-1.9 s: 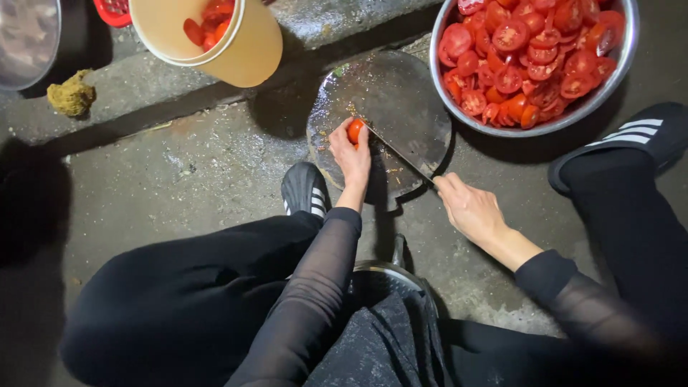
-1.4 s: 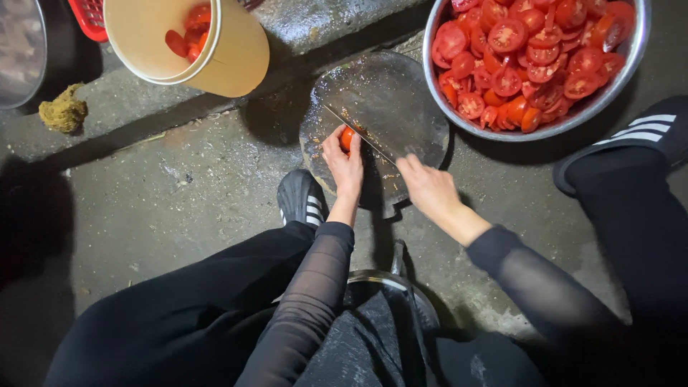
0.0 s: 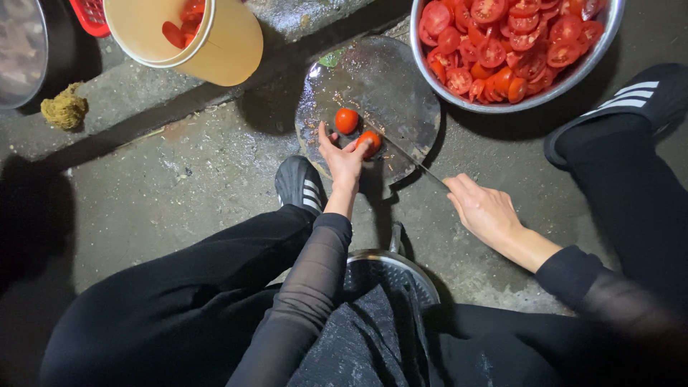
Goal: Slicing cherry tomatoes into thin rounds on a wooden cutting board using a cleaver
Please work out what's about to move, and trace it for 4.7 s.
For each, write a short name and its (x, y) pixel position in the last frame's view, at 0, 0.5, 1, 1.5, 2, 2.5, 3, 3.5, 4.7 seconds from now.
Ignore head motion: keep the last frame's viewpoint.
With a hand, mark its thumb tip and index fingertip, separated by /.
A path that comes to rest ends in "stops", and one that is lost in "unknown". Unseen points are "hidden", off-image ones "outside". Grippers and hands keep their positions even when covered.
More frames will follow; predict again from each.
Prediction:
cleaver with wooden handle: (421, 168) (404, 153) (419, 163) (446, 162) (463, 164) (504, 176) (444, 155) (396, 144) (396, 159)
left hand: (367, 140)/(317, 124) (367, 137)/(317, 125) (357, 136)/(320, 121) (400, 124)/(398, 103) (401, 128)/(401, 125) (385, 82)/(392, 78) (349, 83)/(335, 64) (346, 131)/(335, 108) (371, 152)/(345, 123)
right hand: (450, 197)/(445, 187) (428, 186)/(426, 180) (451, 193)/(448, 189) (458, 170)/(452, 161) (484, 177)/(473, 163) (557, 204)/(528, 181) (471, 190)/(464, 173) (410, 167)/(408, 153) (430, 184)/(422, 173)

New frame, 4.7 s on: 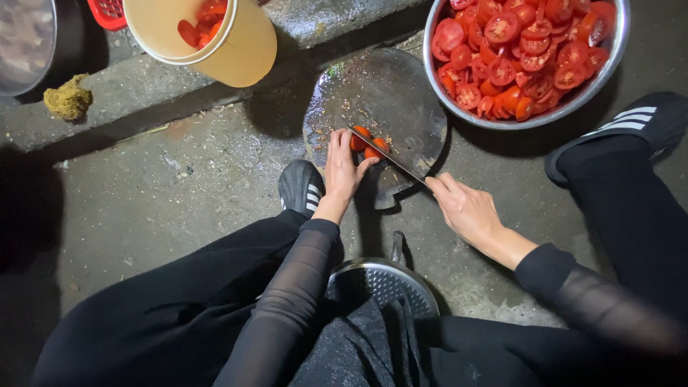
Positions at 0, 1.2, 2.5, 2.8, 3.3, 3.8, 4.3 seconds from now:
cleaver with wooden handle: (404, 170) (371, 138) (380, 152) (401, 171) (363, 139) (399, 170) (374, 154)
right hand: (437, 196)/(429, 186) (395, 155)/(392, 153) (408, 172)/(408, 172) (428, 193)/(428, 195) (387, 161)/(389, 155) (426, 195)/(428, 193) (401, 176)/(401, 174)

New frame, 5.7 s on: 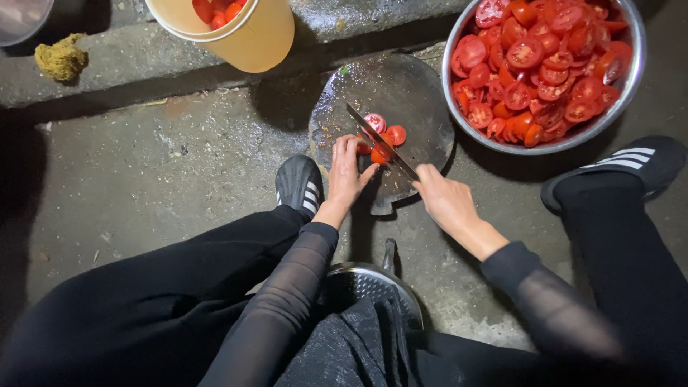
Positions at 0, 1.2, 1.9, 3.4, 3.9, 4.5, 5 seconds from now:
cleaver with wooden handle: (394, 156) (371, 142) (386, 167) (375, 163) (387, 139) (421, 132) (426, 175)
bunch of tomato slices: (385, 131) (385, 131) (385, 131) (385, 131) (385, 131) (378, 145) (382, 142)
left hand: (377, 168)/(364, 150) (369, 163)/(362, 146) (362, 156)/(359, 147) (364, 171)/(354, 154) (420, 191)/(423, 179) (382, 188)/(385, 171) (396, 175)/(357, 120)
right hand: (414, 185)/(420, 179) (391, 168)/(395, 161) (405, 192)/(408, 185) (403, 185)/(401, 180) (418, 174)/(409, 151) (428, 165)/(434, 152) (424, 191)/(435, 182)

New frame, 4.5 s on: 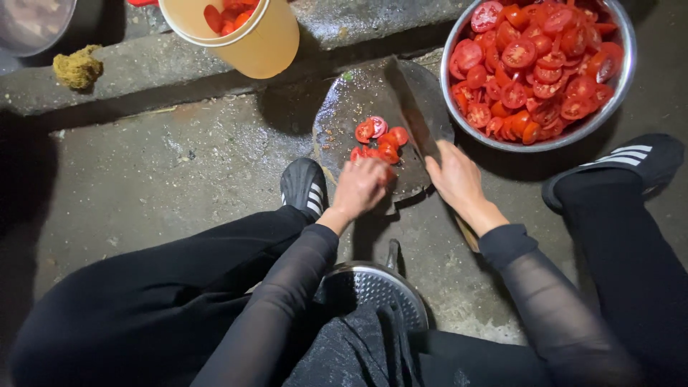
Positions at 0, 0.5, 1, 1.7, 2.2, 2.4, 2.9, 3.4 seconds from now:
cleaver with wooden handle: (419, 129) (426, 171) (406, 179) (262, 19) outside outside outside (383, 144)
bunch of tomato slices: (378, 143) (382, 140) (372, 131) outside outside stops
left hand: (383, 185)/(386, 168) (396, 171)/(358, 119) (392, 158)/(356, 110) outside outside outside outside outside
right hand: (427, 161)/(432, 148) (424, 187)/(434, 178) (401, 190)/(411, 191) (280, 49)/(295, 38) (282, 27)/(271, 10) (270, 28)/(253, 5) outside (411, 171)/(410, 155)

